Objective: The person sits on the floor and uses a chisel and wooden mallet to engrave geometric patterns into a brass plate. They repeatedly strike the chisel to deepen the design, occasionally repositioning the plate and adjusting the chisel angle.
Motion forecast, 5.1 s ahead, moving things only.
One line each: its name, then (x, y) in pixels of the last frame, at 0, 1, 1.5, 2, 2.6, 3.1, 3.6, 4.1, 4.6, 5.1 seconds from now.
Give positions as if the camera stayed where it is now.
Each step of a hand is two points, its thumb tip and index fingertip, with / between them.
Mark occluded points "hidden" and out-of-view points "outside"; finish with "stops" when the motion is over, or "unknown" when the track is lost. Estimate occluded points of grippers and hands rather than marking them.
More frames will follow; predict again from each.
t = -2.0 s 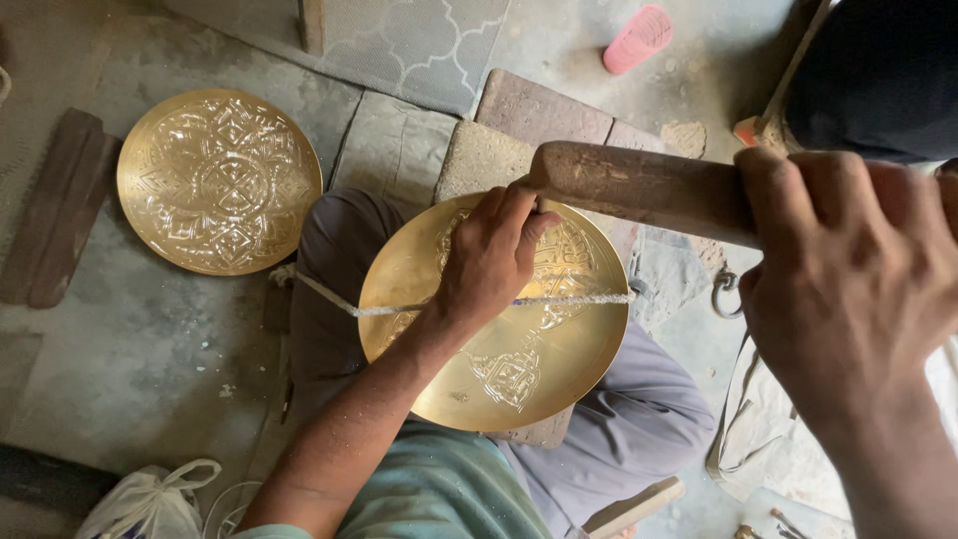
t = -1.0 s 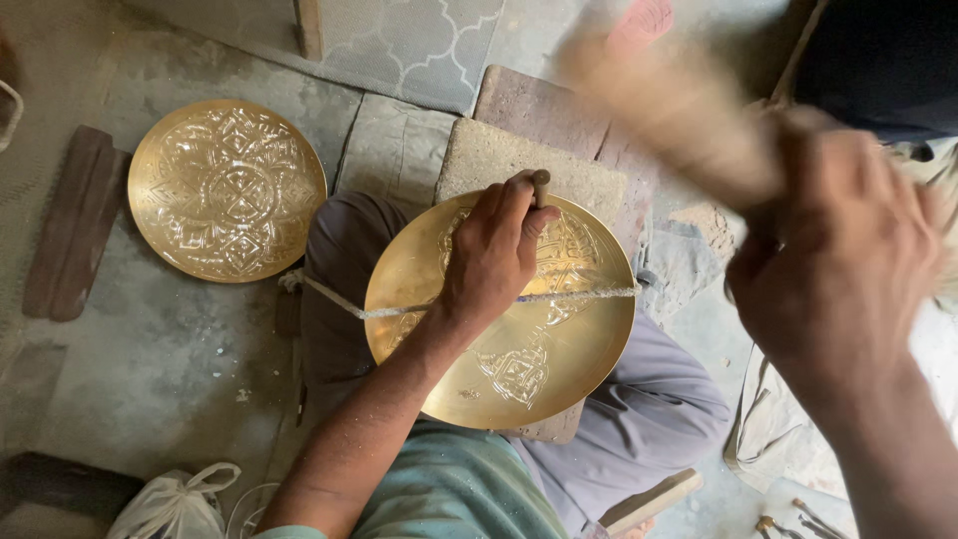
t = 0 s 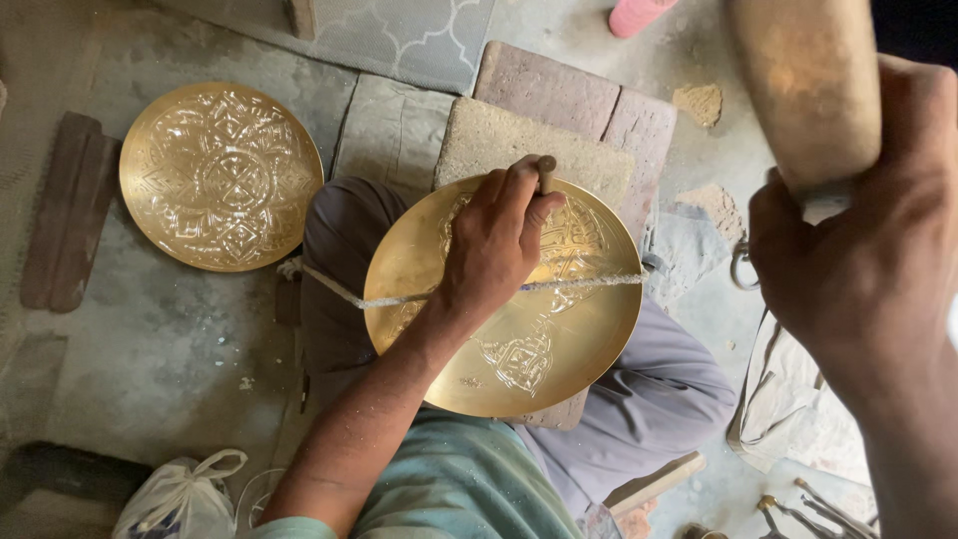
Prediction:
wooden mallet: (816, 105) (766, 105) (718, 147) (715, 155) (798, 106) (716, 223) (601, 437) (601, 437) (601, 437) (588, 459)
engraving chisel: (545, 177) (541, 179) (539, 183) (535, 188) (537, 177) (517, 190) (350, 280) (284, 315) (317, 304) (442, 259)
left hand: (559, 197)/(545, 167) (558, 195)/(541, 175) (556, 194)/(541, 166) (555, 194)/(534, 180) (552, 195)/(538, 175) (540, 205)/(521, 189) (375, 279)/(348, 274) (317, 308)/(278, 313) (348, 303)/(316, 295) (478, 255)/(462, 225)
right hand: (815, 179)/(804, 120) (819, 177)/(806, 119) (798, 171)/(794, 122) (809, 177)/(793, 127) (784, 166)/(817, 74) (763, 276)/(773, 247) (665, 286)/(676, 279) (659, 230)/(653, 234) (621, 250)/(632, 230) (577, 392)/(601, 360)

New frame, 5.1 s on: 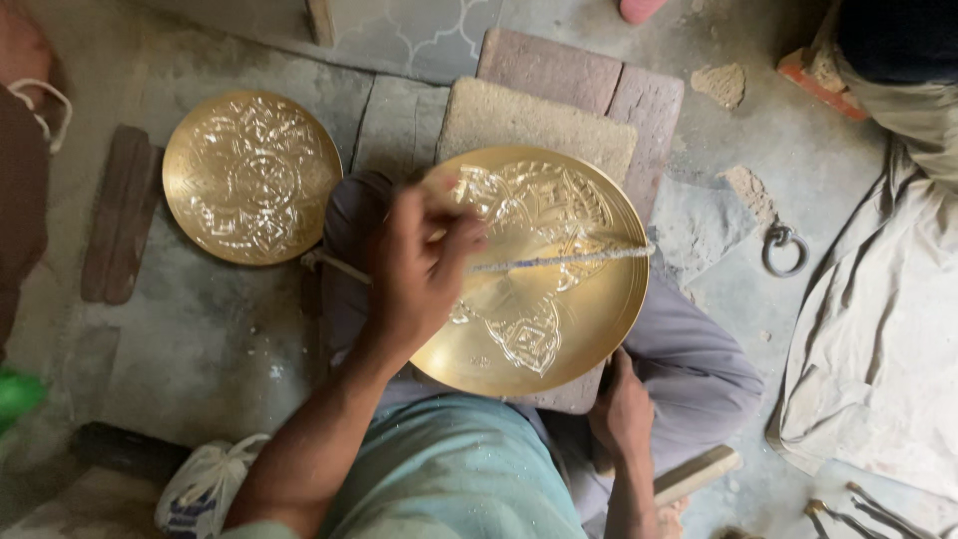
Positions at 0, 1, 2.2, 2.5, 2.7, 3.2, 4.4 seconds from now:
wooden mallet: (602, 442) (641, 149) (712, 148) (735, 168) (745, 159) (684, 160) (772, 238)
engraving chisel: (439, 225) (543, 176) (565, 161) (532, 144) (545, 149) hidden (562, 148)
left hand: (474, 220)/(457, 191) (566, 179)/(547, 164) (580, 180)/(567, 151) (560, 164)/(537, 131) (568, 165)/(547, 133) (558, 173)/(545, 150) (584, 169)/(579, 133)
right hand: (593, 377)/(618, 345) (776, 190)/(739, 120) (785, 240)/(776, 183) (785, 242)/(776, 190) (783, 239)/(774, 189) (786, 233)/(776, 187) (776, 300)/(798, 274)

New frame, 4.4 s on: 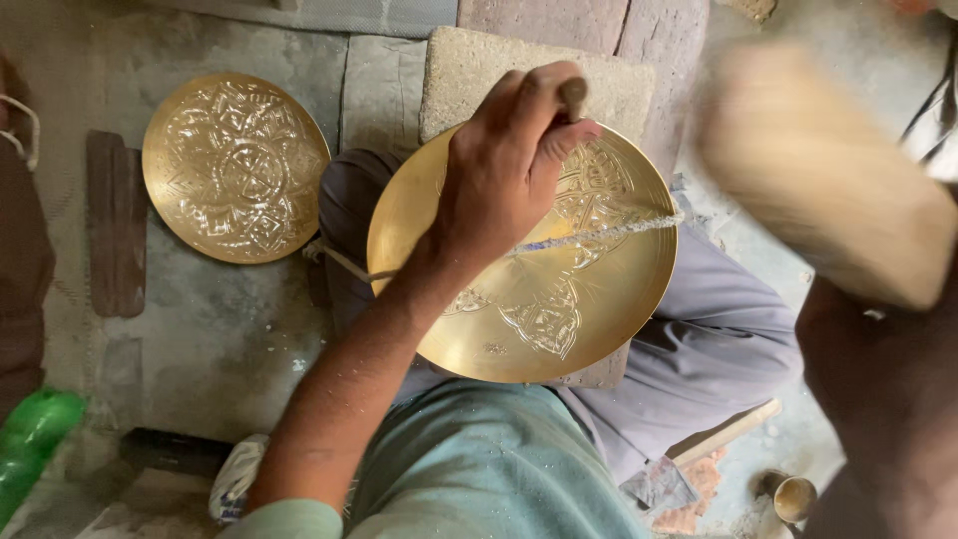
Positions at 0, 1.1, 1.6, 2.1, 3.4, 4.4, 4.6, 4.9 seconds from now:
wooden mallet: (846, 195) (774, 224) (767, 213) (832, 258) (853, 290) (925, 134) (879, 91) (867, 91)
engraving chisel: (570, 105) (673, 167) (660, 157) (638, 136) (626, 128) (597, 121) (604, 124) (610, 123)
left hand: (599, 128)/(590, 84) (629, 144)/(677, 135) (613, 143)/(666, 126) (595, 142)/(640, 120) (607, 161)/(631, 102) (594, 155)/(592, 112) (596, 160)/(597, 117) (596, 155)/(601, 113)
right hand: (843, 263)/(872, 230) (767, 261)/(811, 242) (789, 272)/(810, 251) (779, 263)/(821, 230) (790, 287)/(848, 267) (884, 172)/(885, 146) (901, 195)/(899, 151) (904, 189)/(901, 144)

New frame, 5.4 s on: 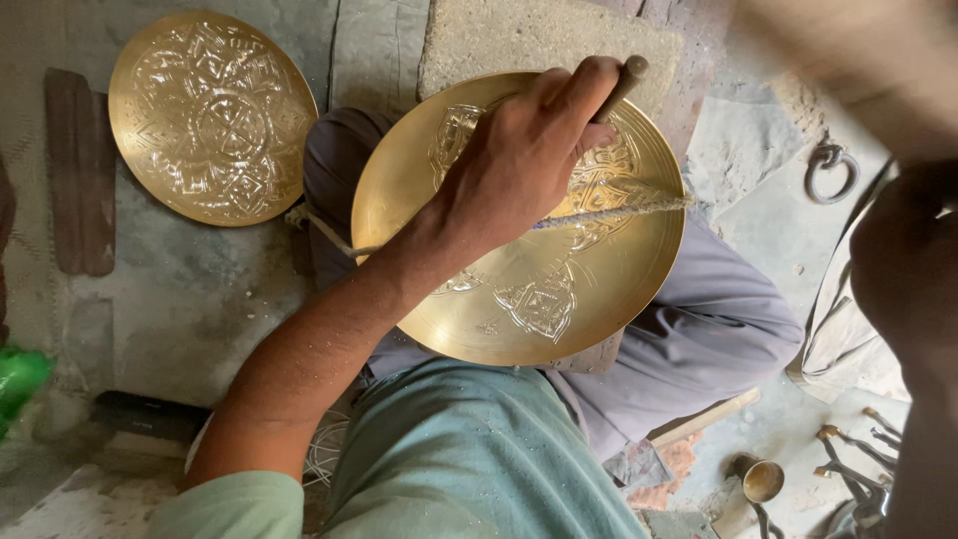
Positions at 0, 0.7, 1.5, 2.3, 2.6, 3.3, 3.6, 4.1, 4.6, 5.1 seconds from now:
wooden mallet: (876, 75) (857, 65) (942, 94) (814, 107) (839, 88) (831, 89) (920, 102) (837, 104) (753, 382) (749, 389)
engraving chisel: (618, 90) (617, 92) (615, 92) (621, 94) (618, 96) (620, 97) (614, 99) (621, 106) (302, 200) (346, 216)
left hand: (611, 128)/(611, 80) (601, 128)/(608, 83) (602, 128)/(604, 87) (602, 131)/(610, 86) (600, 134)/(605, 90) (596, 131)/(606, 90) (591, 131)/(605, 89) (591, 132)/(601, 97) (337, 208)/(310, 178) (385, 240)/(365, 204)
right hand: (904, 175)/(901, 147) (892, 193)/(892, 165) (894, 167)/(917, 120) (881, 172)/(898, 138) (883, 181)/(892, 137) (887, 169)/(881, 165) (879, 186)/(885, 160) (852, 216)/(862, 166) (718, 364)/(735, 367) (706, 372)/(732, 371)

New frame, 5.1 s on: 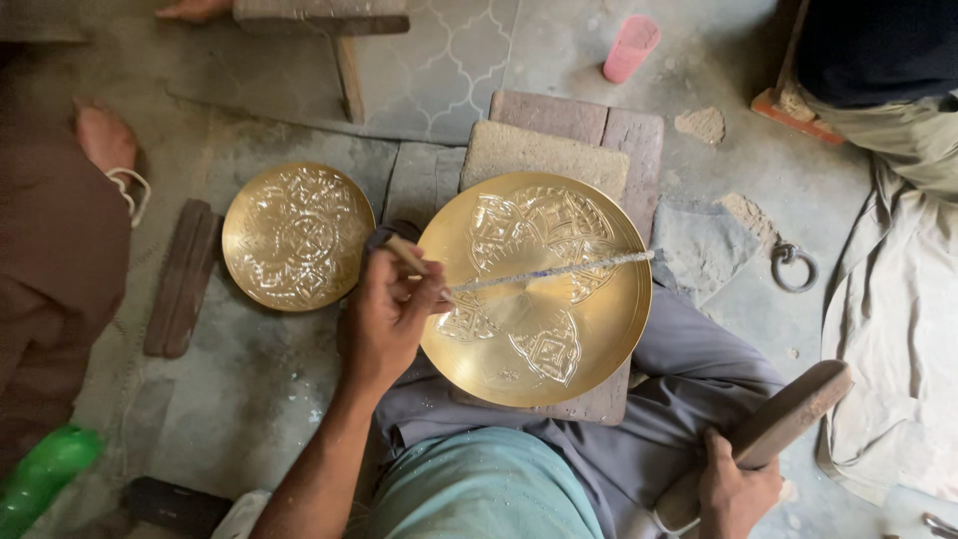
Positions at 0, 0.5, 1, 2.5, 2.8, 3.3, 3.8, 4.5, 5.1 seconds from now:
wooden mallet: (756, 442) (749, 434) (773, 142) (716, 144) (692, 167) (695, 183) (690, 174) stops
engraving chisel: (412, 260) (545, 170) (543, 164) (554, 172) stops
left hand: (437, 275)/(424, 255) (560, 189)/(548, 149) (560, 188)/(547, 150) (565, 195)/(556, 157) (566, 195)/(556, 159) (569, 203)/(567, 163) (567, 201)/(565, 161) (568, 198)/(560, 160) (568, 204)/(561, 169)
right hand: (712, 426)/(738, 429) (713, 422)/(734, 431) (753, 211)/(801, 161) (783, 217)/(777, 167) (747, 190)/(741, 155) (746, 206)/(743, 173) (749, 208)/(754, 178) (736, 199)/(735, 161) (745, 210)/(745, 173)

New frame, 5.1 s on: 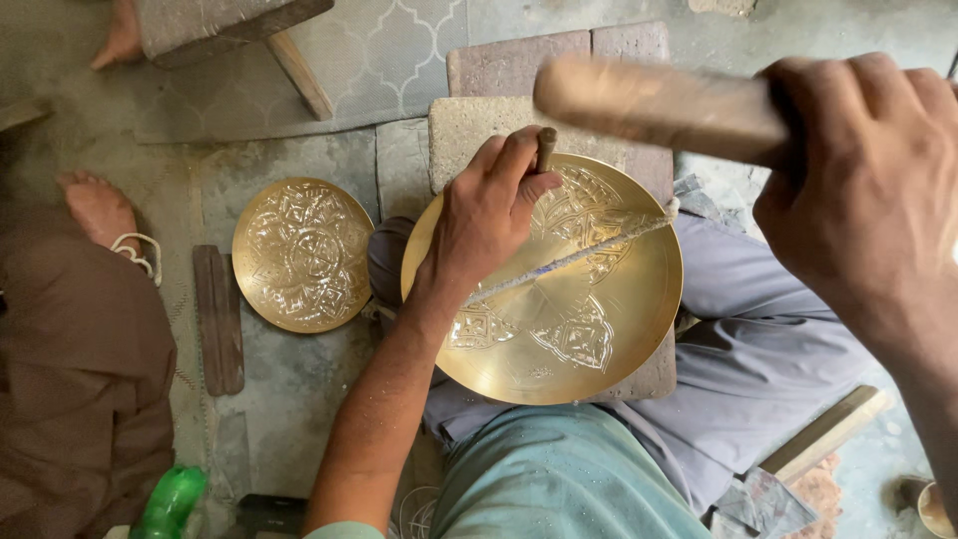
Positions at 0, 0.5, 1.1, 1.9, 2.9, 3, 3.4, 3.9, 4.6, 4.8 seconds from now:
wooden mallet: (711, 115) (761, 69) (693, 127) (729, 76) (702, 117) (702, 117) (685, 131) (701, 80) (681, 112) (691, 136)
engraving chisel: (543, 151) (542, 150) (546, 167) (542, 152) (539, 153) (542, 161) (542, 174) (535, 158) (532, 169) (534, 171)
left hand: (562, 181)/(544, 142) (558, 177)/(536, 136) (559, 184)/(543, 144) (558, 180)/(537, 142) (556, 181)/(537, 140) (556, 181)/(537, 139) (558, 186)/(538, 150) (554, 181)/(532, 147) (556, 186)/(527, 165) (554, 190)/(527, 168)
right hand: (799, 145)/(793, 99) (795, 128)/(789, 63) (782, 143)/(775, 79) (784, 133)/(776, 82) (792, 132)/(766, 89) (792, 134)/(766, 92) (788, 150)/(772, 97) (784, 129)/(749, 72) (783, 135)/(756, 92) (797, 162)/(784, 122)

